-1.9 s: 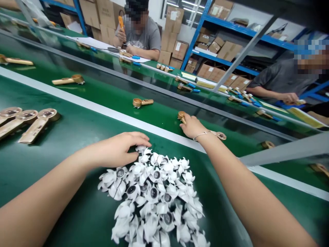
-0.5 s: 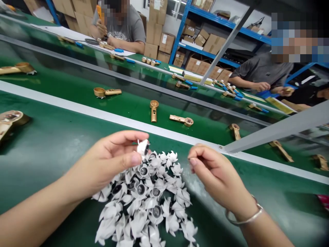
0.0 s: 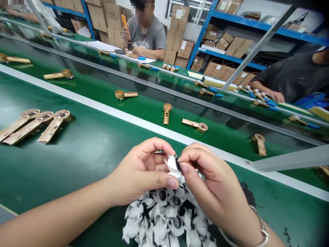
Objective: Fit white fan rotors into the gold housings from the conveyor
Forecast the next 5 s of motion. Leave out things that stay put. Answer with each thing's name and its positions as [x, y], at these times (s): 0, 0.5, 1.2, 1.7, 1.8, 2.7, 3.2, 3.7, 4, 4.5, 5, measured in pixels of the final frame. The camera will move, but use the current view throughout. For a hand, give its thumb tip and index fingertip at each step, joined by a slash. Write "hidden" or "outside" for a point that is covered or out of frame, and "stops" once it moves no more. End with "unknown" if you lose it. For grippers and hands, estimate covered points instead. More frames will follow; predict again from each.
gold fan housing: [195, 126] [195, 126] [194, 154] [185, 174] [182, 172] [162, 157] [179, 116] [183, 123] stops
white fan rotor: [173, 166] [163, 149] [163, 142] [178, 161] [177, 160] [172, 155] hidden hidden hidden hidden hidden
white fan rotor: hidden hidden hidden hidden hidden hidden [156, 154] [150, 140] [136, 138] stops
white fan rotor: hidden hidden hidden hidden hidden hidden hidden hidden hidden [154, 135] [167, 165]
left hand: [179, 185]/[174, 157] [171, 162]/[161, 143] [167, 153]/[166, 134] [180, 176]/[180, 152] [181, 175]/[180, 151] [172, 167]/[189, 156] [157, 156]/[164, 149] [156, 145]/[153, 143] [147, 135]/[144, 135] [161, 140]/[159, 130] [178, 190]/[177, 167]
right hand: [183, 164]/[182, 172] [183, 153]/[173, 138] [194, 154]/[202, 134] [179, 185]/[187, 150] [178, 185]/[187, 149] [176, 165]/[181, 147] [175, 116]/[178, 111] [242, 197]/[235, 197] [239, 204]/[230, 203] [193, 163]/[189, 167] [175, 164]/[171, 169]

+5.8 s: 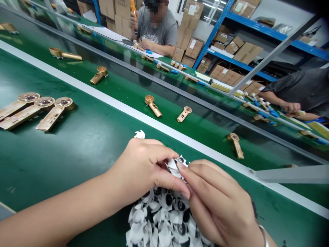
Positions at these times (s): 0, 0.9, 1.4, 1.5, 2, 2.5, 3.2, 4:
gold fan housing: [184, 114] [204, 151] [192, 162] [191, 162] [187, 178] [177, 165] [178, 114] [178, 114]
white fan rotor: [140, 135] [140, 135] [140, 135] [140, 135] [140, 135] [140, 135] [140, 138] [146, 138]
white fan rotor: [174, 167] [172, 148] [176, 159] [174, 160] [171, 173] [166, 166] hidden hidden
left hand: [192, 195]/[179, 167] [186, 164]/[172, 143] [193, 190]/[171, 155] [193, 191]/[170, 155] [190, 217]/[178, 163] [197, 201]/[172, 164] [146, 142]/[147, 138] [160, 144]/[155, 138]
right hand: [193, 180]/[178, 167] [194, 164]/[194, 158] [188, 177]/[185, 169] [187, 177]/[184, 168] [185, 192]/[182, 196] [181, 192]/[174, 187] [207, 136]/[206, 139] [242, 220]/[236, 221]

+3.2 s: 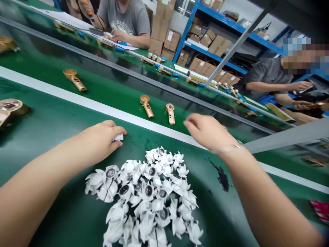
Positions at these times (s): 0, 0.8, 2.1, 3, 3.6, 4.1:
gold fan housing: [170, 113] [170, 113] [170, 113] [166, 140] [163, 147] [152, 159]
white fan rotor: [119, 137] [128, 137] [134, 122] [145, 138] [147, 142] [140, 157]
left hand: [122, 140]/[125, 135] [136, 139]/[132, 134] [145, 134]/[136, 118] [155, 150]/[151, 131] [155, 154]/[150, 137] [156, 176]/[152, 145]
right hand: [182, 125]/[183, 128] [216, 193]/[212, 196] [149, 111]/[147, 113] [176, 153]/[171, 135] [174, 162]/[167, 139] [166, 169]/[154, 154]

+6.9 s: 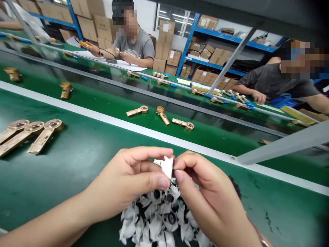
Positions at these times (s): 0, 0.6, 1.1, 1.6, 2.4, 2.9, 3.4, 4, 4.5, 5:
gold fan housing: [137, 111] [137, 111] [137, 111] [115, 105] [178, 163] [182, 161] [177, 156] [184, 128] [163, 122] [163, 122]
white fan rotor: [166, 168] [165, 169] [158, 159] [110, 122] [147, 146] [149, 147] [148, 141] hidden hidden hidden
left hand: [170, 179]/[173, 153] [172, 182]/[173, 159] [164, 168]/[163, 151] [112, 124]/[109, 113] [152, 159]/[151, 133] [153, 162]/[153, 135] [145, 160]/[150, 125] [130, 168]/[135, 161] unknown
right hand: [177, 173]/[175, 179] [175, 171]/[171, 177] [173, 178]/[157, 169] [112, 101]/[114, 95] [164, 156]/[164, 133] [163, 156]/[162, 134] [163, 154]/[159, 140] [184, 123]/[186, 120] [230, 201]/[221, 198] [223, 191]/[218, 195]

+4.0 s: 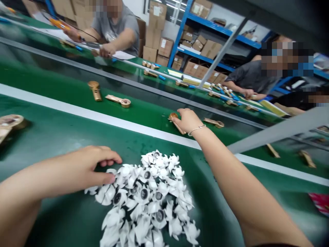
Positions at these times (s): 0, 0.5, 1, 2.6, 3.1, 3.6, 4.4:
gold fan housing: [176, 122] [155, 116] stops
gold fan housing: [119, 101] [119, 101] [119, 101] [69, 87] hidden hidden [138, 150]
white fan rotor: hidden hidden hidden [51, 136] [90, 149] [118, 158] [125, 148]
right hand: [175, 118]/[178, 114] [217, 193]/[209, 191] [211, 184]/[207, 188] [68, 88]/[74, 82] unknown

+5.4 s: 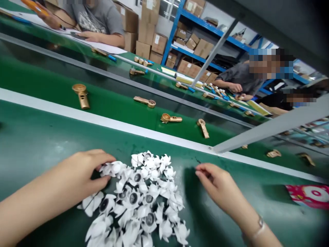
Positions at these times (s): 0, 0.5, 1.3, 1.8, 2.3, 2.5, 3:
gold fan housing: [145, 102] [145, 102] [145, 102] [145, 102] [117, 97] [117, 147] [114, 172]
white fan rotor: [107, 169] [109, 166] [115, 159] [92, 137] [37, 115] [63, 132] [101, 168]
right hand: [198, 168]/[195, 168] [195, 184]/[192, 189] [128, 153]/[123, 162] [119, 112]/[117, 109] [115, 104]/[118, 88] [114, 149]/[118, 129] [111, 191]/[111, 131]

